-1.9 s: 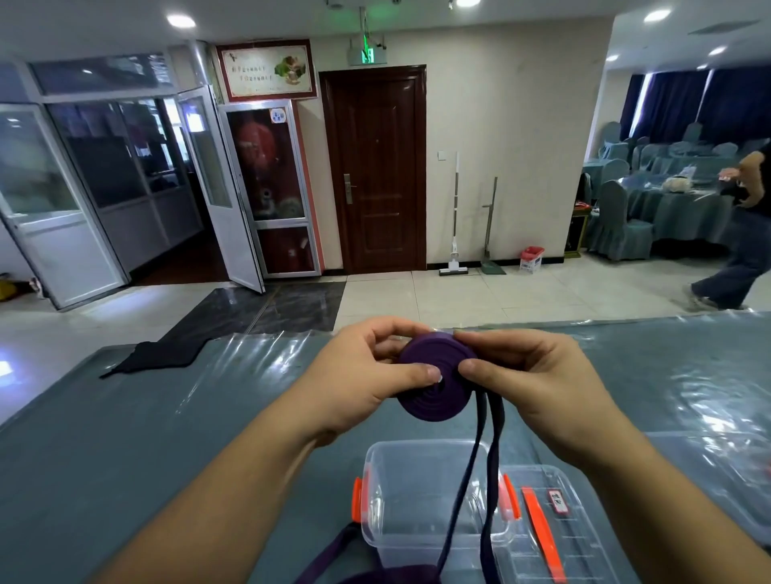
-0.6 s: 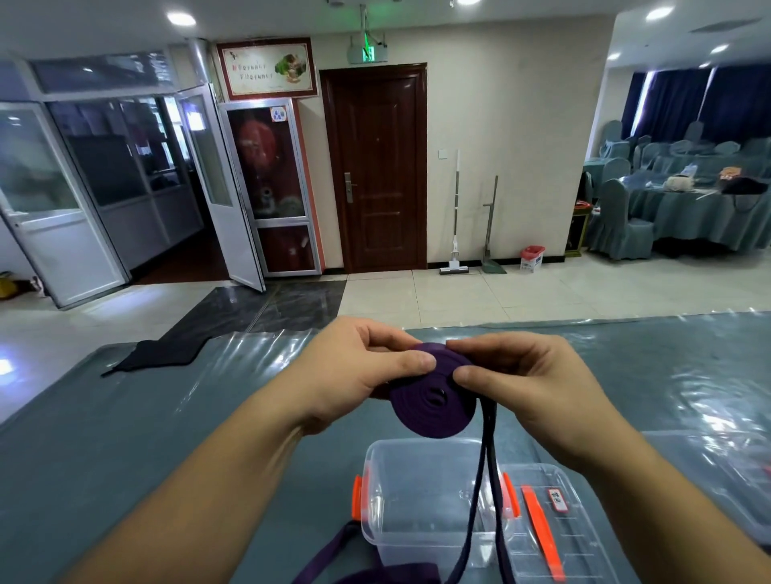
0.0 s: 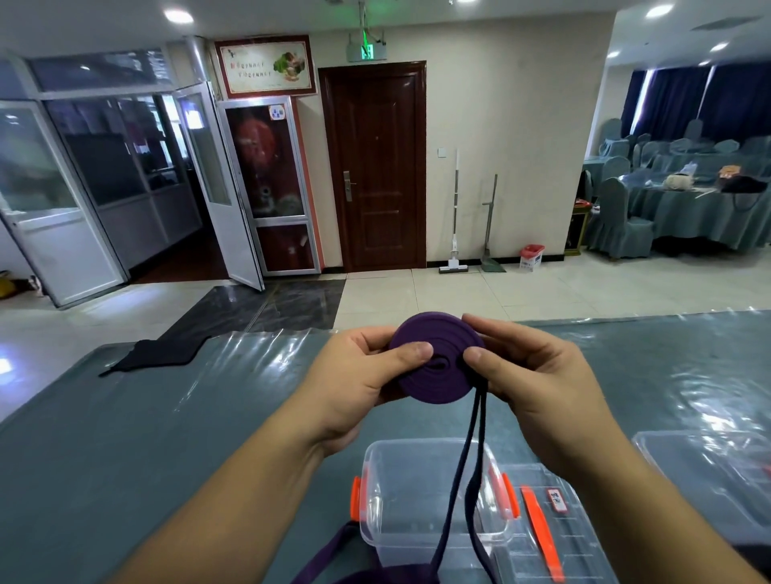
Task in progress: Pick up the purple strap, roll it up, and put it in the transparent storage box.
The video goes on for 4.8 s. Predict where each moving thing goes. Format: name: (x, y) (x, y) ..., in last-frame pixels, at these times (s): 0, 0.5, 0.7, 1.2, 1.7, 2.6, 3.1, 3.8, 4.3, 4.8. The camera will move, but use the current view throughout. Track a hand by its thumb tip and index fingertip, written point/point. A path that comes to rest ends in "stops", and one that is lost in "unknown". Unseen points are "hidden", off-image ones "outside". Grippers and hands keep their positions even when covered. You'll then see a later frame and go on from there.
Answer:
purple strap: (437, 360) (431, 351) (433, 346) (444, 353) (447, 342) (438, 364) (440, 352) (442, 375) (448, 390) (449, 379)
left hand: (429, 353)/(437, 340) (426, 356)/(426, 338) (427, 352)/(428, 332) (433, 355)/(430, 337) (438, 344)/(433, 319) (432, 330)/(437, 324) (437, 332)/(442, 322) (447, 336)/(453, 333) (444, 360)/(444, 349) (448, 364)/(448, 348)
right hand: (476, 357)/(467, 318) (469, 355)/(466, 318) (473, 343)/(470, 310) (473, 344)/(468, 306) (487, 337)/(483, 310) (473, 351)/(462, 315) (479, 347)/(473, 311) (486, 370)/(476, 332) (483, 369)/(472, 336) (501, 369)/(486, 332)

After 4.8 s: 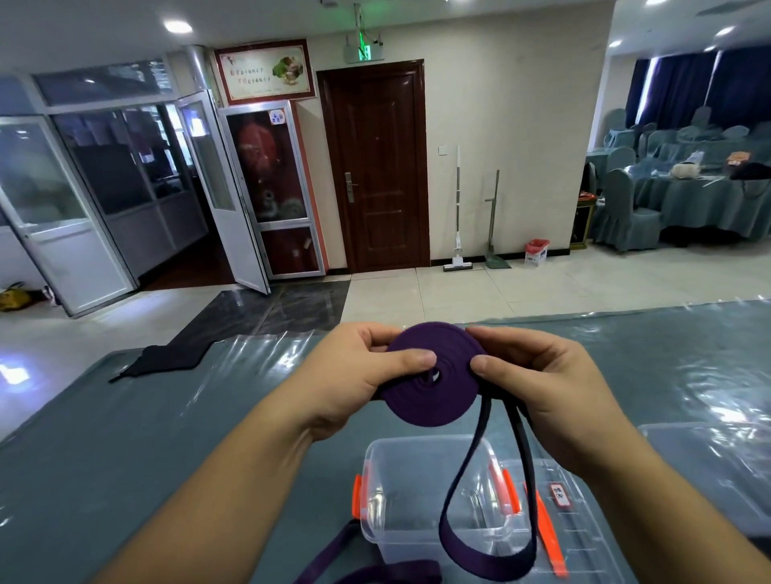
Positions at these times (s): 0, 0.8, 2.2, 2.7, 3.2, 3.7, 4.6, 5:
purple strap: (432, 376) (431, 374) (427, 347) (436, 350) (436, 345) (438, 351) (445, 353) (449, 358)
left hand: (431, 361)/(432, 345) (433, 345)/(437, 329) (419, 335)/(415, 294) (429, 349)/(419, 299) (435, 341)/(417, 296) (437, 348)/(412, 305) (445, 351)/(414, 302) (445, 359)/(431, 301)
right hand: (481, 365)/(467, 328) (470, 359)/(465, 327) (479, 347)/(475, 314) (481, 345)/(478, 312) (481, 342)/(481, 308) (485, 343)/(485, 315) (503, 340)/(492, 318) (492, 340)/(490, 317)

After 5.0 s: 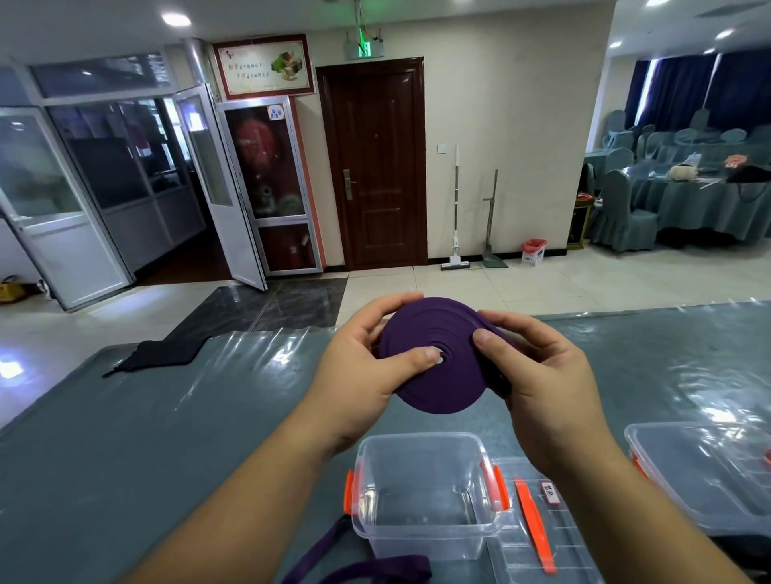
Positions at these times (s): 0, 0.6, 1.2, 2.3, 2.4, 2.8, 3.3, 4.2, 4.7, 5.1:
purple strap: (438, 355) (434, 384) (428, 395) (452, 426) (462, 435) (463, 467) (426, 478) (428, 505) stops
left hand: (435, 356)/(422, 298) (429, 335)/(430, 321) (425, 336)/(434, 346) (445, 372)/(454, 389) (451, 394)/(457, 397) (437, 468)/(432, 447) (405, 481)/(407, 468) (406, 501)/(407, 496) (410, 501)/(408, 492) (413, 499)/(405, 490)
right hand: (481, 338)/(480, 315) (471, 368)/(469, 330) (461, 369)/(458, 335) (482, 418)/(480, 385) (492, 424)/(485, 394) (482, 450)/(473, 434) (442, 466)/(441, 458) (440, 491)/(441, 490) (439, 493)/(438, 488) (438, 494)/(441, 501)

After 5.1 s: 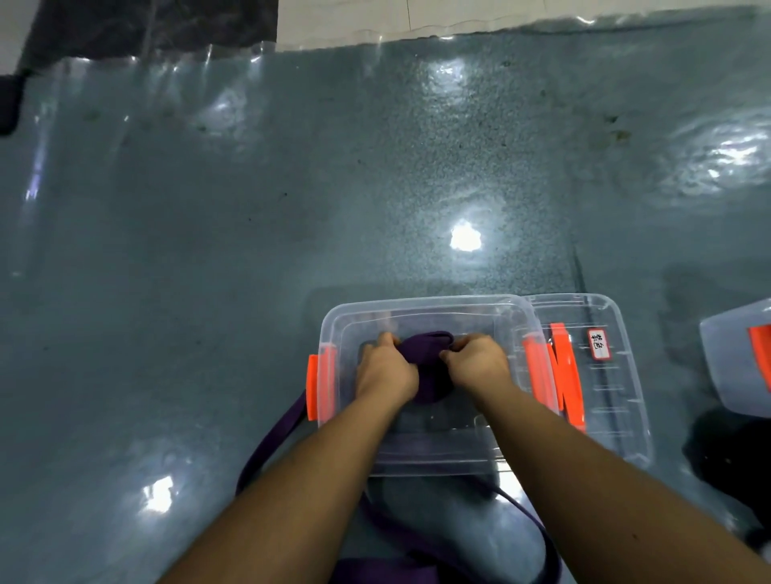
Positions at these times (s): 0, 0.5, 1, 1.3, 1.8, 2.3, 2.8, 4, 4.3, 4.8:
purple strap: (429, 365) (429, 383) stops
purple strap: (379, 523) (379, 523) (379, 523) (379, 523) (379, 523) (366, 555) outside hidden hidden hidden
left hand: (409, 361)/(397, 344) (411, 380)/(395, 367) (406, 426)/(408, 417) (424, 494)/(431, 457) outside/(415, 550) outside outside unknown
right hand: (444, 352)/(446, 357) (450, 369)/(462, 355) (458, 425)/(468, 386) (467, 478)/(467, 451) outside/(485, 558) outside/(463, 558) outside unknown

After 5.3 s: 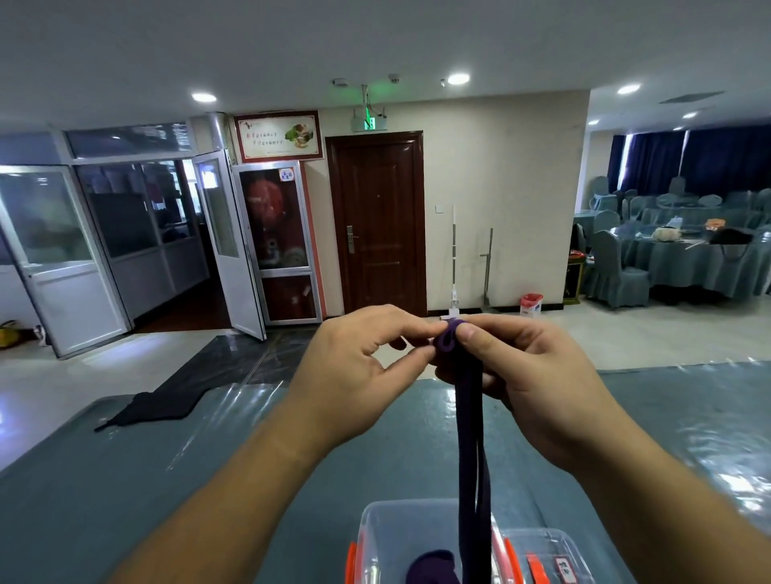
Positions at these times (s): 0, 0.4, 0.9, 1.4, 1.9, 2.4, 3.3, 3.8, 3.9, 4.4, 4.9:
purple strap: (463, 367) (455, 372) (457, 362) (466, 376) (459, 396) (457, 368) (457, 395) (456, 379) (454, 396) stops
left hand: (428, 346)/(444, 315) (423, 346)/(436, 323) (439, 370)/(439, 344) (439, 375)/(439, 345) (447, 402)/(444, 383) (446, 357)/(458, 348) (451, 389)/(453, 380) (444, 366)/(451, 363) (443, 386)/(450, 380) (448, 397)/(450, 384) (453, 387)/(455, 369)
right hand: (463, 331)/(438, 329) (451, 350)/(424, 346) (446, 378)/(436, 373) (448, 353)/(435, 380) (441, 377)/(435, 408) (452, 349)/(431, 383) (454, 370)/(450, 396) (460, 384)/(453, 344) (460, 404)/(444, 367) (459, 405)/(452, 371) (463, 399)/(449, 359)

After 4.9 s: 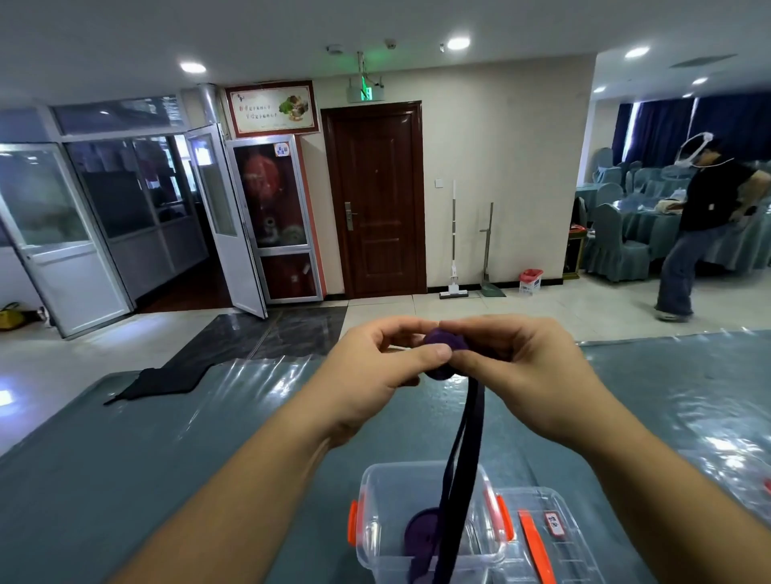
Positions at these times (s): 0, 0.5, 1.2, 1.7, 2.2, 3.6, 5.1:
purple strap: (445, 355) (447, 354) (447, 342) (444, 339) (444, 339) (433, 348) (439, 386)
left hand: (444, 348)/(446, 332) (441, 347)/(445, 337) (443, 341)/(443, 326) (435, 332)/(439, 325) (434, 333)/(439, 325) (423, 341)/(427, 332) (436, 372)/(434, 354)
right hand: (453, 358)/(439, 321) (464, 362)/(450, 326) (464, 355)/(459, 312) (460, 351)/(455, 310) (459, 345)/(458, 307) (454, 362)/(447, 319) (461, 389)/(445, 346)

